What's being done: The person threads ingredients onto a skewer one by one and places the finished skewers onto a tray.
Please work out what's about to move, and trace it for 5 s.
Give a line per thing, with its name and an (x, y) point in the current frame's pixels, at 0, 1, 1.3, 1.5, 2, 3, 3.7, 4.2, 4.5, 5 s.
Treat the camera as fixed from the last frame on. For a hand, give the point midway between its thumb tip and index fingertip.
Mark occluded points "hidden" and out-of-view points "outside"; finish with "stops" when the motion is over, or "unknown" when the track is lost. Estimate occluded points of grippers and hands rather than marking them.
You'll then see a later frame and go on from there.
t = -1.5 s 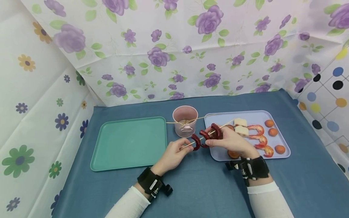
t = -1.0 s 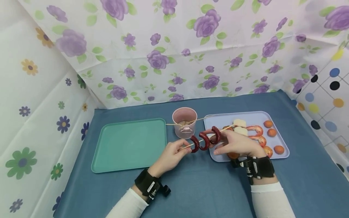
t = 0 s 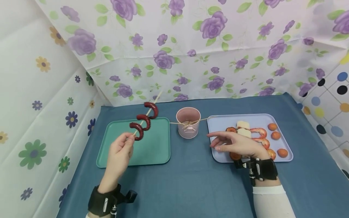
skewer of dark red sausages: (145, 120) (108, 142) (108, 143) stops
left hand: (134, 137) (102, 154) (102, 155) (102, 155) (104, 158) (101, 154) (149, 120) (170, 113) (174, 113) (177, 114)
right hand: (209, 141) (210, 139) (210, 139) (210, 139) (209, 140) (211, 136) (206, 115) (200, 115) (199, 117) (198, 118)

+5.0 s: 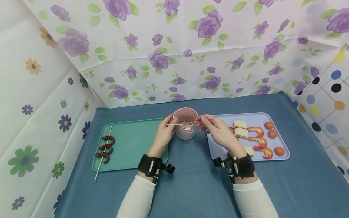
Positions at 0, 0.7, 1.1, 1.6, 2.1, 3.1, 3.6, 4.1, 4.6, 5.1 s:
wooden skewer: (198, 121) (201, 119) (204, 117) (216, 112) (217, 116) (210, 120) (207, 120) (204, 115) (211, 117) (217, 137)
left hand: (174, 115) (173, 115) (168, 112) (161, 108) (160, 110) (179, 130) (180, 130) (175, 130) (182, 139) (189, 147)
right hand: (195, 119) (199, 117) (205, 113) (222, 107) (232, 108) (216, 115) (213, 115) (212, 113) (220, 136) (225, 154)

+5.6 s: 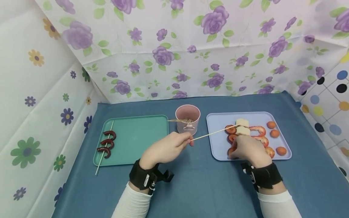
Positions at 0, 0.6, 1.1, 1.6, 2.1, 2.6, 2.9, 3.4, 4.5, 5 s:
wooden skewer: (217, 132) (212, 129) (208, 127) (209, 127) (209, 127) (210, 127) (210, 128) (210, 127) (222, 131) (225, 130)
brown mushroom cap: (231, 153) (228, 126) (238, 117) (236, 120) (235, 117) (233, 118) (233, 118) (228, 120) (206, 137) (206, 137)
left hand: (189, 142) (185, 140) (182, 139) (183, 138) (184, 139) (185, 140) (185, 140) (185, 139) (195, 142) (196, 142)
right hand: (227, 153) (222, 123) (236, 110) (234, 112) (234, 112) (232, 113) (232, 113) (228, 114) (203, 136) (202, 140)

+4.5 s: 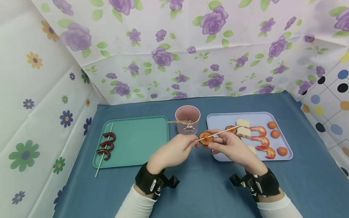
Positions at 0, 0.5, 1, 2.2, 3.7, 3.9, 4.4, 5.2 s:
brown mushroom cap: (206, 138) (206, 138) (204, 136) (201, 134) (200, 135) stops
brown mushroom cap: (234, 139) (234, 139) (234, 139) (234, 139) (231, 141) (232, 141) (232, 140) (237, 124)
left hand: (196, 143) (196, 143) (194, 141) (191, 139) (190, 140) stops
right hand: (204, 137) (203, 141) (206, 139) (230, 136) (230, 137) (230, 137) (231, 136) (236, 120)

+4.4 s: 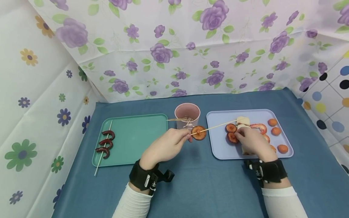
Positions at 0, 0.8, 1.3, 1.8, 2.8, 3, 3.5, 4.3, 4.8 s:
brown mushroom cap: (232, 138) (238, 122) (238, 122) (237, 123) (237, 120) (237, 120) (230, 120) (212, 127) (212, 127)
right hand: (231, 134) (236, 118) (236, 117) (236, 117) (236, 115) (236, 115) (231, 115) (212, 124) (212, 125)

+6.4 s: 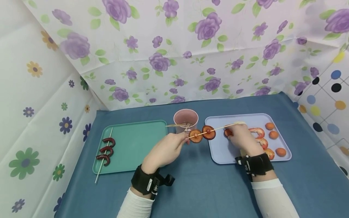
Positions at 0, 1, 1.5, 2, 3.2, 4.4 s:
brown mushroom cap: (228, 133) (227, 127) (234, 118) (237, 118) (232, 119) (222, 124)
right hand: (224, 131) (220, 125) (230, 112) (234, 111) (229, 111) (223, 111)

